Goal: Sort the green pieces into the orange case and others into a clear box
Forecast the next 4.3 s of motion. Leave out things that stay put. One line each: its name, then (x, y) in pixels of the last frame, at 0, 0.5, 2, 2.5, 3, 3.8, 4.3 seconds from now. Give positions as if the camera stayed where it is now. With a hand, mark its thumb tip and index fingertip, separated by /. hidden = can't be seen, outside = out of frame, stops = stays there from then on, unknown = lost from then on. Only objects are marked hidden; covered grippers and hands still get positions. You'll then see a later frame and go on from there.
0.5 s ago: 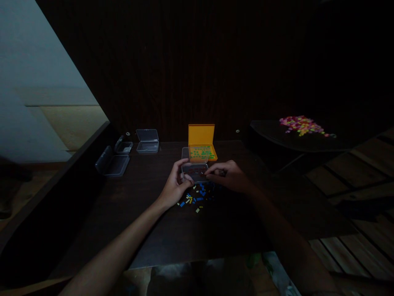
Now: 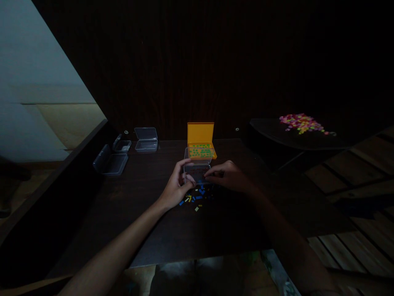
clear plastic box with hinged lid: (198, 168) (198, 168) (190, 164) stops
left hand: (196, 183)/(191, 161) (196, 184)/(192, 162) (188, 177)/(183, 157) stops
right hand: (207, 178)/(204, 178) (205, 181)/(203, 182) (207, 192)/(204, 192) (201, 204)/(195, 204) (198, 203)/(198, 203) (200, 201)/(200, 202) (201, 201)/(201, 201)

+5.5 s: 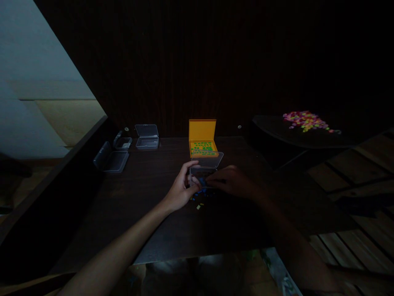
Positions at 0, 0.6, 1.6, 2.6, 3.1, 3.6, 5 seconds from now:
clear plastic box with hinged lid: (204, 171) (202, 167) (198, 165) (193, 162) (195, 164) (205, 172) (206, 171)
left hand: (201, 188)/(199, 164) (198, 183)/(194, 160) (195, 180)/(190, 158) (190, 175)/(184, 156) (193, 177)/(186, 158) (204, 188)/(198, 166) (204, 189)/(198, 165)
right hand: (210, 183)/(205, 184) (213, 187)/(208, 184) (207, 198)/(206, 198) (202, 205)/(202, 207) (203, 201)/(201, 202) (208, 185)/(206, 187) (215, 193)/(207, 191)

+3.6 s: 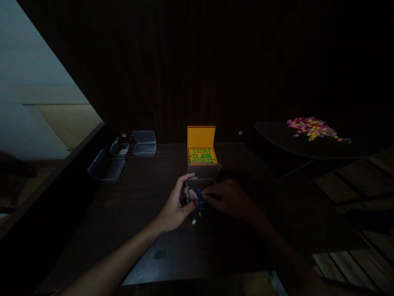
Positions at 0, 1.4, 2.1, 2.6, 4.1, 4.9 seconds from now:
clear plastic box with hinged lid: (202, 183) (202, 182) (202, 183) (203, 184) (191, 174) (191, 174)
left hand: (200, 202)/(195, 176) (199, 202)/(195, 176) (199, 203)/(195, 176) (200, 203)/(196, 177) (191, 190)/(184, 167) (191, 190)/(184, 167)
right hand: (205, 197)/(202, 198) (211, 206)/(203, 203) (209, 205)/(203, 204) (208, 205)/(202, 200) (212, 210)/(210, 212) (205, 212)/(199, 209)

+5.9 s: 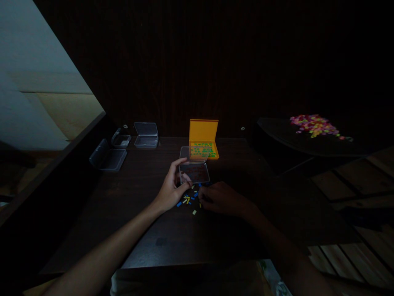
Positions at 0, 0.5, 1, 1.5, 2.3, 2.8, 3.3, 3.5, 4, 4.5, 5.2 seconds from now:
clear plastic box with hinged lid: (194, 168) (196, 170) (198, 171) (201, 173) stops
left hand: (193, 183)/(187, 160) (195, 186)/(190, 162) (196, 188)/(192, 164) (199, 191)/(194, 166) (201, 193)/(197, 168) stops
right hand: (203, 203)/(201, 202) (203, 199)/(203, 198) (206, 187)/(203, 185) (204, 186)/(200, 185) (205, 184)/(200, 186) (204, 185)/(201, 186) (204, 185)/(200, 187) (205, 185)/(201, 185) (205, 184)/(200, 187) (203, 186)/(199, 189) (207, 188)/(204, 187)

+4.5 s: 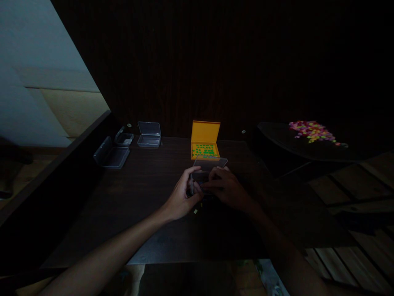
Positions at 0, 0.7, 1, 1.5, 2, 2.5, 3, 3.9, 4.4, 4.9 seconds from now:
clear plastic box with hinged lid: (207, 175) (206, 174) (205, 173) (204, 171) (194, 166) (192, 164) (191, 163) (192, 165) stops
left hand: (205, 193)/(201, 169) (204, 192)/(199, 168) (203, 192)/(198, 167) (200, 190)/(196, 165) (191, 181)/(187, 159) (188, 176)/(185, 156) (187, 176)/(184, 155) (188, 177)/(186, 157) stops
right hand: (205, 186)/(200, 188) (208, 188)/(205, 187) (205, 195)/(203, 188) (208, 192)/(206, 187) (221, 180)/(217, 179) (220, 181)/(219, 183) (210, 203)/(209, 196) (211, 199)/(205, 196) (209, 200)/(206, 197) (209, 201)/(207, 200)

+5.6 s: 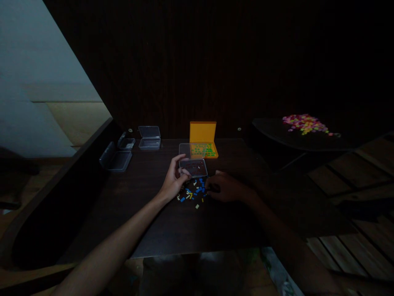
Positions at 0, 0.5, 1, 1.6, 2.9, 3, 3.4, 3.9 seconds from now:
clear plastic box with hinged lid: (193, 163) (192, 163) (193, 164) (199, 167) (203, 172) stops
left hand: (189, 176)/(185, 156) (189, 175)/(185, 156) (191, 177)/(187, 157) (194, 183)/(192, 161) (199, 188)/(198, 165) stops
right hand: (209, 194)/(207, 192) (207, 194)/(205, 193) (208, 190)/(207, 189) (210, 177)/(208, 176) (208, 182)/(205, 181) (208, 182)/(205, 180) (212, 184)/(203, 183) (212, 181)/(202, 179)

